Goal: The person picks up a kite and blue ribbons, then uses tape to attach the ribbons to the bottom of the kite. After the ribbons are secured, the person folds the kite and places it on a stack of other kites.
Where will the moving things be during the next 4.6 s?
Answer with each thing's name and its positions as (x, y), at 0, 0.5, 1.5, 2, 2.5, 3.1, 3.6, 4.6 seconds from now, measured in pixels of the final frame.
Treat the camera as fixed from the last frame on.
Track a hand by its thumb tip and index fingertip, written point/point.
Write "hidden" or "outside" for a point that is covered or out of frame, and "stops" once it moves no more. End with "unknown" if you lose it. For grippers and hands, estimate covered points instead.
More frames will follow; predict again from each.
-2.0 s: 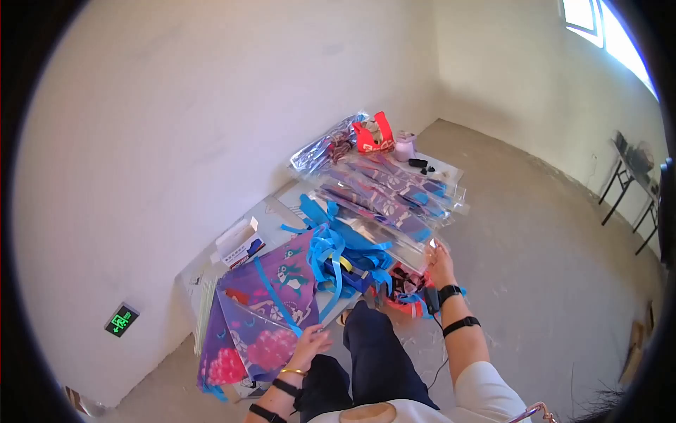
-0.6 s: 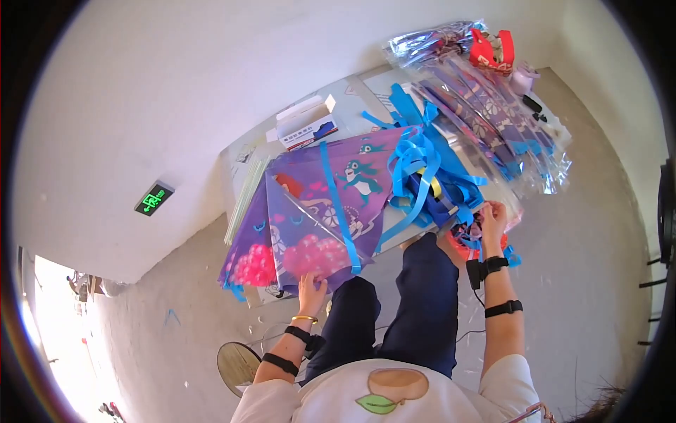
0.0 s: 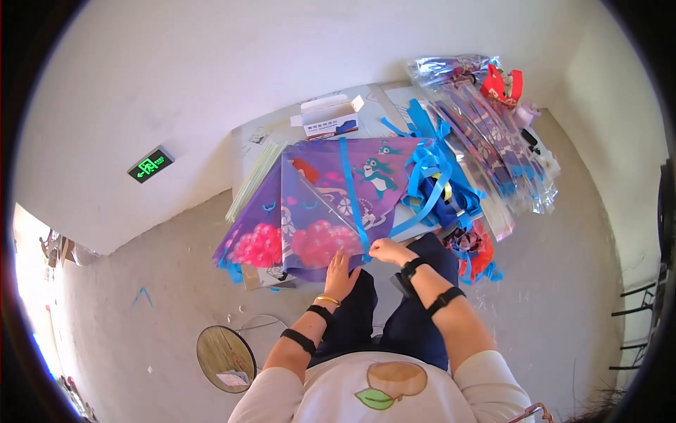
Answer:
purple princess kite: (336, 203) (334, 206) (315, 214) (313, 206) (322, 201) stops
left hand: (358, 269)/(351, 252) (356, 277)/(359, 254) (254, 287)/(240, 282) (244, 264)/(227, 244) (326, 268)/(321, 246) (341, 275)/(335, 254) (352, 273)/(347, 254) (362, 275)/(358, 258)
right hand: (368, 253)/(370, 253) (374, 253)/(379, 242) (399, 242)/(394, 231) (417, 234)/(409, 229) (475, 212)/(474, 207) (477, 198)/(480, 196) (455, 192)/(454, 190) (467, 191)/(473, 193)

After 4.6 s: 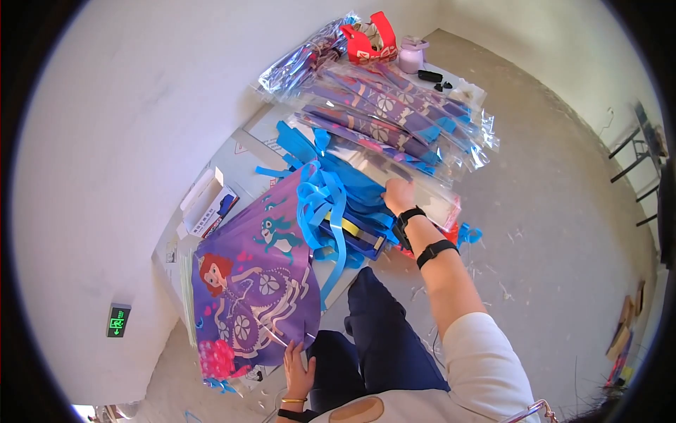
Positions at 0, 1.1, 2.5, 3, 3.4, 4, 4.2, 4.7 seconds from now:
purple princess kite: (257, 288) (257, 288) (257, 288) (257, 288) (257, 288) (247, 297) (249, 297) (239, 307)
blue ribbon strip: hidden (337, 325) outside outside (311, 419) (299, 366) (297, 361) (287, 358)
blue ribbon strip: hidden (357, 349) outside outside outside (311, 377) (308, 372) (307, 364)
left hand: (313, 359)/(301, 345) (296, 277)/(325, 266) outside outside (299, 411)/(311, 414) (273, 349)/(263, 336) (280, 340)/(259, 323) (279, 372)/(271, 357)
right hand: (382, 196)/(391, 194) (355, 347)/(359, 348) outside outside (321, 418)/(324, 413) (305, 370)/(308, 370) (302, 364)/(304, 365) (297, 355)/(302, 356)

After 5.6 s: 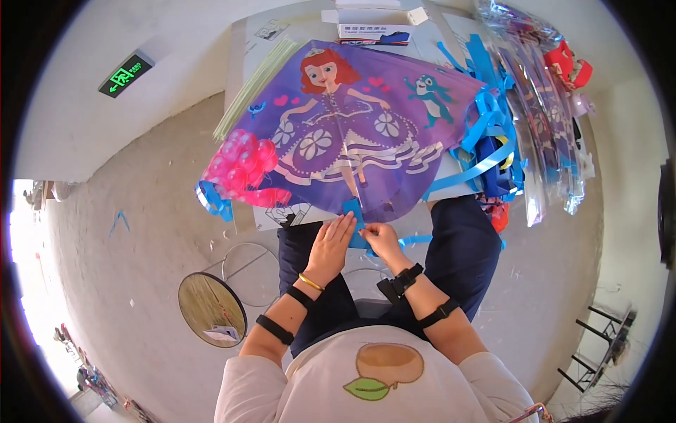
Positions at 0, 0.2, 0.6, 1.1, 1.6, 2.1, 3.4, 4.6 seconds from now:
blue ribbon strip: (361, 242) (362, 242) (363, 240) (369, 239) (398, 239) (389, 231) (392, 237) (375, 213)
left hand: (343, 243)/(355, 220) (342, 244)/(354, 220) (345, 241)/(356, 216) (354, 238)/(356, 215) (352, 241)/(361, 215) (353, 242)/(363, 211) (363, 246)/(382, 222) (364, 236)/(368, 211)
right hand: (359, 230)/(361, 233) (359, 231)/(362, 234) (359, 231)/(362, 235) (369, 234)/(377, 237) (405, 241)/(404, 246) (398, 227)/(394, 243) (401, 230)/(391, 243) (375, 211)/(378, 225)

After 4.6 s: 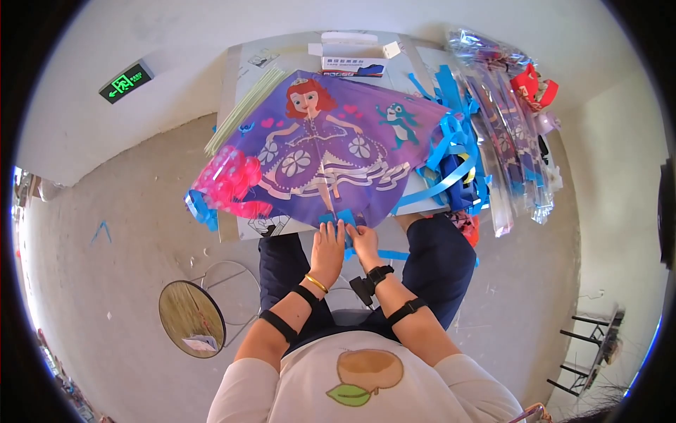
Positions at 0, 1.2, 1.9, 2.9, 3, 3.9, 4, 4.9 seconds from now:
blue ribbon strip: (348, 224) (349, 229) (351, 233) (358, 238) stops
piece of clear tape: hidden hidden hidden hidden hidden (475, 203) (474, 207) (490, 192)
right hand: (347, 223)/(351, 237) (349, 234)/(352, 244) (352, 242)/(359, 239) (476, 197)/(478, 196) (475, 197)/(478, 196) (478, 203)/(477, 206) (479, 204)/(477, 207) (485, 205)/(489, 195)

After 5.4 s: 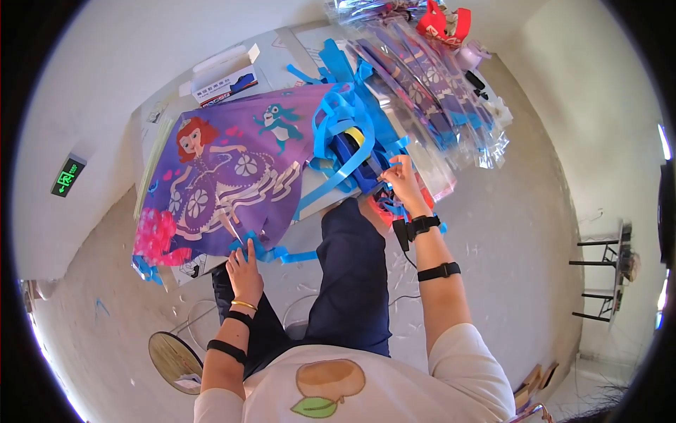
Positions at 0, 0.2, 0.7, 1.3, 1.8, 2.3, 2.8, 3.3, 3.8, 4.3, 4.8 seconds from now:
blue ribbon strip: (270, 254) (270, 253) (271, 252) (269, 254) (264, 259) (259, 255) (261, 263) (251, 237) (268, 265) (265, 264) (259, 265)
piece of clear tape: (393, 161) (395, 163) (396, 169) (400, 181) (395, 190) (250, 232) (238, 237) (232, 246) (229, 245) (229, 244) (231, 240)
left hand: (250, 272)/(248, 240) (250, 272)/(247, 240) (249, 272)/(248, 240) (249, 273)/(246, 240) (249, 266)/(245, 242) (250, 267)/(244, 242) (250, 266)/(242, 244) (253, 268)/(247, 256) stops
right hand: (384, 173)/(391, 159) (388, 174)/(393, 163) (387, 178)/(394, 167) (388, 185)/(401, 178) (394, 196)/(399, 190) (248, 240)/(255, 226) (242, 239)/(242, 230) (237, 245)/(230, 248) (235, 244)/(227, 248) (234, 239)/(227, 248) (234, 235)/(228, 246)

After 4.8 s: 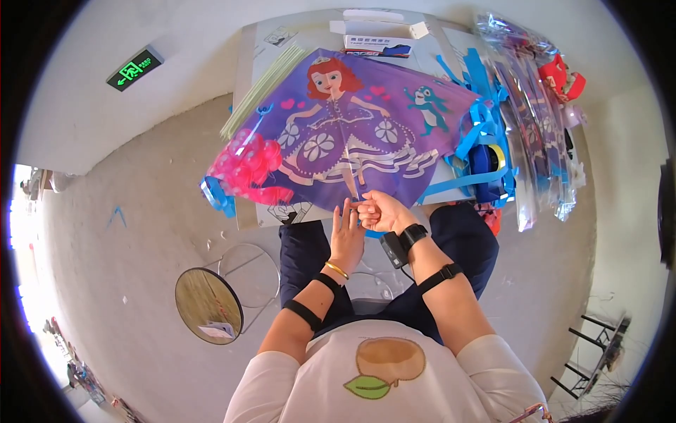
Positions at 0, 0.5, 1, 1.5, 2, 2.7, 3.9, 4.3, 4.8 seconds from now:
blue ribbon strip: (373, 234) (370, 234) (354, 208) (374, 221) stops
piece of clear tape: (357, 200) (358, 201) (362, 200) (378, 199) (368, 195) stops
left hand: (357, 235)/(360, 222) (356, 235)/(357, 223) (354, 235)/(356, 223) (357, 229)/(370, 205) stops
right hand: (362, 196)/(351, 205) (364, 198)/(352, 206) (371, 198)/(352, 204) (389, 200)/(389, 195) (381, 206)/(380, 195) (381, 208)/(378, 194) (385, 196)/(380, 197) (386, 193)/(380, 197) (389, 183)/(383, 191)

